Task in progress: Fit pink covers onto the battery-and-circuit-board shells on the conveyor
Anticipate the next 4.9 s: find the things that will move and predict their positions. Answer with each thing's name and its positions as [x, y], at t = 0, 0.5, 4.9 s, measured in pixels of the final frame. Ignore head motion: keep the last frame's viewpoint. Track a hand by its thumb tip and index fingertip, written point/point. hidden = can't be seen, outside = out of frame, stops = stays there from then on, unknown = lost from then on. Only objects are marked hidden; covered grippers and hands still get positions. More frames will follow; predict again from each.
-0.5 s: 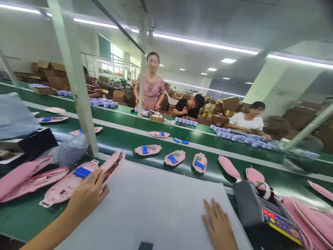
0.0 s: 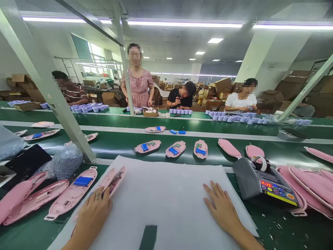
pink shell with battery and loose wire: [100, 181] [96, 189] [96, 189]
pink shell with battery and board: [112, 181] [112, 190] [112, 190]
right hand: [206, 198]/[204, 185] [210, 151]/[213, 151] [208, 193]/[206, 189]

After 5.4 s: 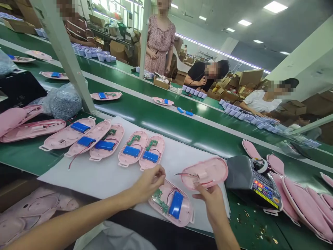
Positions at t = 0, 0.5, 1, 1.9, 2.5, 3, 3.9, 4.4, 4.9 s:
pink cover with wire: [205, 174] [198, 181] [191, 178] [173, 178] [178, 176] [177, 174] [171, 177] stops
left hand: [162, 176]/[163, 180] [164, 184]/[168, 184] [164, 176]/[164, 170] [163, 180]/[163, 179] [162, 180]/[166, 174] [157, 179]/[160, 182] [174, 172]/[169, 170] [172, 171]/[166, 170] [167, 172]/[167, 174]
right hand: [197, 179]/[197, 176] [175, 189]/[183, 188] [170, 185]/[178, 180] [169, 175]/[176, 183] [177, 174]/[184, 183] [181, 173]/[187, 183] [234, 185]/[228, 184] [263, 203]/[259, 207] [172, 168]/[171, 159]

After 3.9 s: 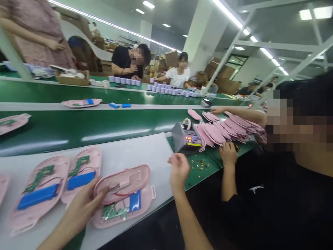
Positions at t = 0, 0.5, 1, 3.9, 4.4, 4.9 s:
pink cover with wire: [123, 184] [123, 180] [125, 180] hidden [146, 123] [146, 123]
pink shell with battery and board: [11, 124] [11, 124] [11, 124] hidden hidden [129, 195]
left hand: [109, 184]/[107, 184] [107, 183]/[104, 185] [102, 189]/[105, 189] unknown
right hand: [168, 155]/[168, 155] [192, 153]/[193, 157] [108, 179]/[104, 170] unknown

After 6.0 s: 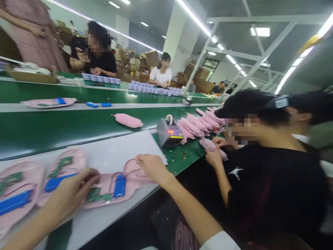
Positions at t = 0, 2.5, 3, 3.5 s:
pink shell with battery and board: [108, 190] [113, 196] stops
pink cover with wire: [137, 170] [112, 172] [107, 175] [112, 176]
left hand: [101, 172]/[100, 178] [100, 177]/[97, 176] [91, 182]/[95, 180] [88, 183]/[92, 181]
right hand: [137, 161]/[138, 163] [182, 147]/[179, 154] [96, 171]/[100, 175] [102, 169]/[109, 164]

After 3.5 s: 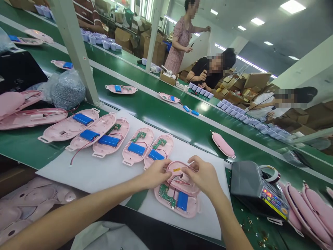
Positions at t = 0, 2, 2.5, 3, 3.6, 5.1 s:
pink cover with wire: [181, 176] hidden [215, 140] stops
pink shell with battery and board: [121, 89] hidden hidden [190, 205] [188, 210] [189, 209]
pink cover with wire: hidden hidden hidden outside [217, 217] [191, 187]

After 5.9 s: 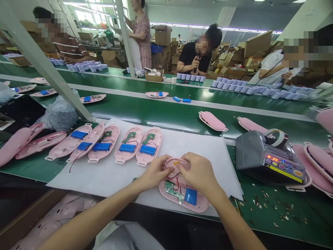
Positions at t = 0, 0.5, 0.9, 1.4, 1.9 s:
pink cover with wire: [177, 167] [186, 170] [189, 170] [177, 166] [172, 166]
left hand: [178, 168]/[177, 164] [178, 166]/[174, 161] [177, 167]/[175, 161] [173, 169]/[177, 164] [169, 170]/[176, 165]
right hand: [181, 163]/[182, 165] outside/[330, 193] [308, 191]/[310, 194] [181, 163]/[183, 168] [174, 161]/[177, 164]

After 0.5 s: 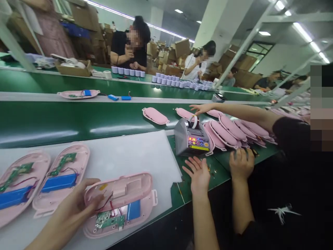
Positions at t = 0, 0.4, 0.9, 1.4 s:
pink cover with wire: [120, 192] [121, 191] [97, 199] [94, 200]
left hand: [103, 195]/[102, 188] [101, 198]/[102, 188] [93, 206]/[101, 193] [89, 208]/[100, 195]
right hand: [223, 154]/[220, 155] [212, 159]/[213, 160] [99, 194]/[105, 199] [94, 193]/[100, 194]

